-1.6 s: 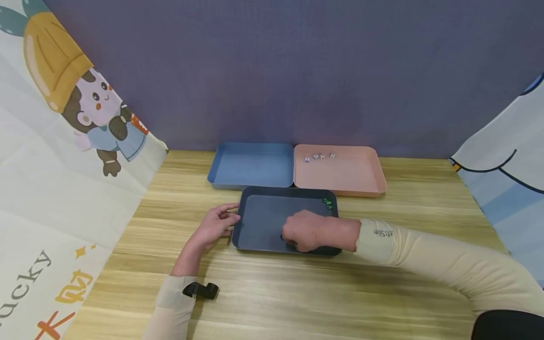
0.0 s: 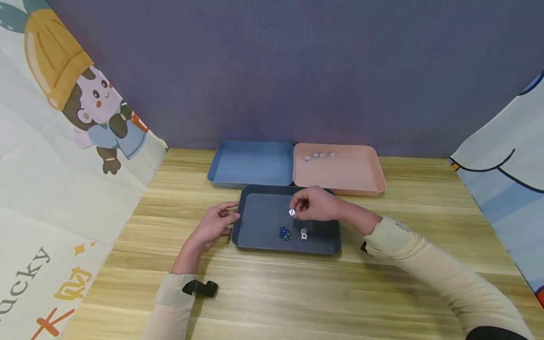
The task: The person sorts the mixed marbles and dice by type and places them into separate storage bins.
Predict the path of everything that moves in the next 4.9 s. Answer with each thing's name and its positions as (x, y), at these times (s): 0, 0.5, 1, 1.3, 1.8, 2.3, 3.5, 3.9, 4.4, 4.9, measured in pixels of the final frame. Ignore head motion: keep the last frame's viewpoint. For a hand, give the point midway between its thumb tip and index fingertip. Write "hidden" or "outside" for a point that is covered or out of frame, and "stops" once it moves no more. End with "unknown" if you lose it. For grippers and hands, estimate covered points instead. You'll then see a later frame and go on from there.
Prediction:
white die: (292, 212) (298, 198) (305, 176) (308, 167) (310, 156) (311, 154) (318, 161) stops
right hand: (296, 216) (301, 202) (308, 179) (311, 169) (313, 158) (315, 157) (321, 152) (318, 159) (305, 192) (300, 225)

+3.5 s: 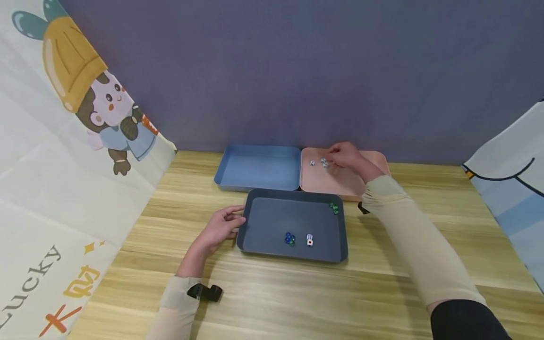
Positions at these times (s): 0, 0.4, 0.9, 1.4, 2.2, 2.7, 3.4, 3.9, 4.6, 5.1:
white die: (309, 243) (309, 243) (309, 243) (309, 243) (309, 243) (307, 241) (304, 239) (305, 216) (314, 200) (325, 182)
right hand: (329, 156) (325, 163) (311, 197) (305, 231) (311, 246) (312, 246) (308, 241) (309, 221) (318, 204) (327, 184)

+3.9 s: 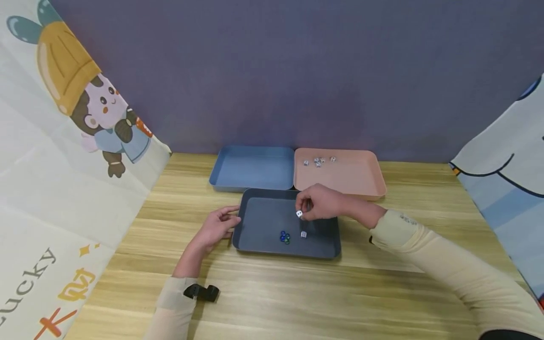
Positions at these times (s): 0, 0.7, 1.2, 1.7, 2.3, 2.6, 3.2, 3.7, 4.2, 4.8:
white die: (299, 213) (308, 198) (318, 180) (324, 165) (326, 158) (328, 159) stops
right hand: (303, 218) (312, 201) (321, 182) (327, 168) (330, 160) (334, 164) (337, 163) (335, 158) (323, 172) (308, 207)

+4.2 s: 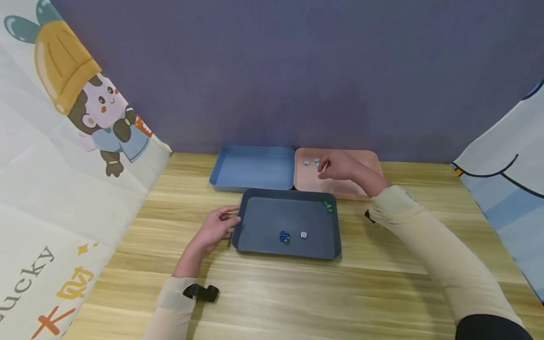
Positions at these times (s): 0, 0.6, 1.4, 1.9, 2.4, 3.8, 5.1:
white die: (303, 234) (303, 234) hidden hidden (289, 226) (314, 180) (340, 156)
right hand: (322, 175) (305, 210) (304, 235) (303, 234) (293, 230) (317, 182) (345, 157)

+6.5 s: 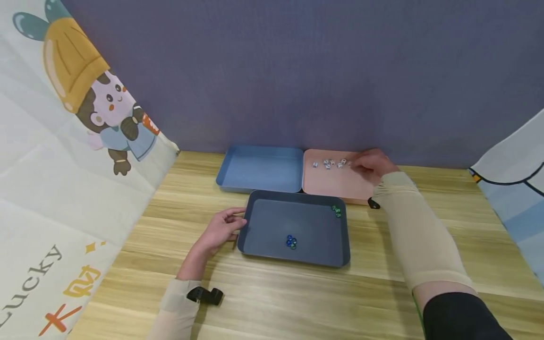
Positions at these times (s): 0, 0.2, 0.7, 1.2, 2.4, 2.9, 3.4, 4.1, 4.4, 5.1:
right hand: (355, 166) (358, 164) (357, 155) (355, 162) (349, 227) (346, 227) (345, 224) (348, 224) stops

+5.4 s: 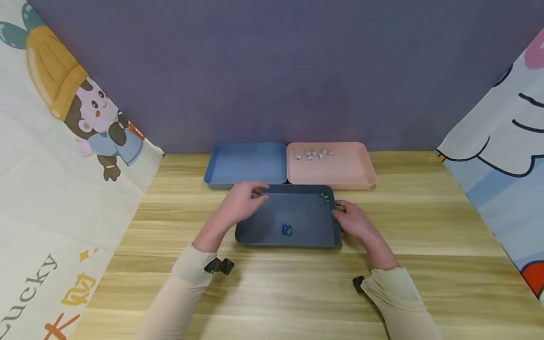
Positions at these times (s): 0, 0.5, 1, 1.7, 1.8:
green marble: (323, 195) (323, 195) (323, 195) (327, 174) (327, 174)
left hand: (270, 193) (311, 192) (324, 187) (325, 180) (325, 179)
right hand: (337, 207) (336, 206) (339, 195) (340, 182) (340, 182)

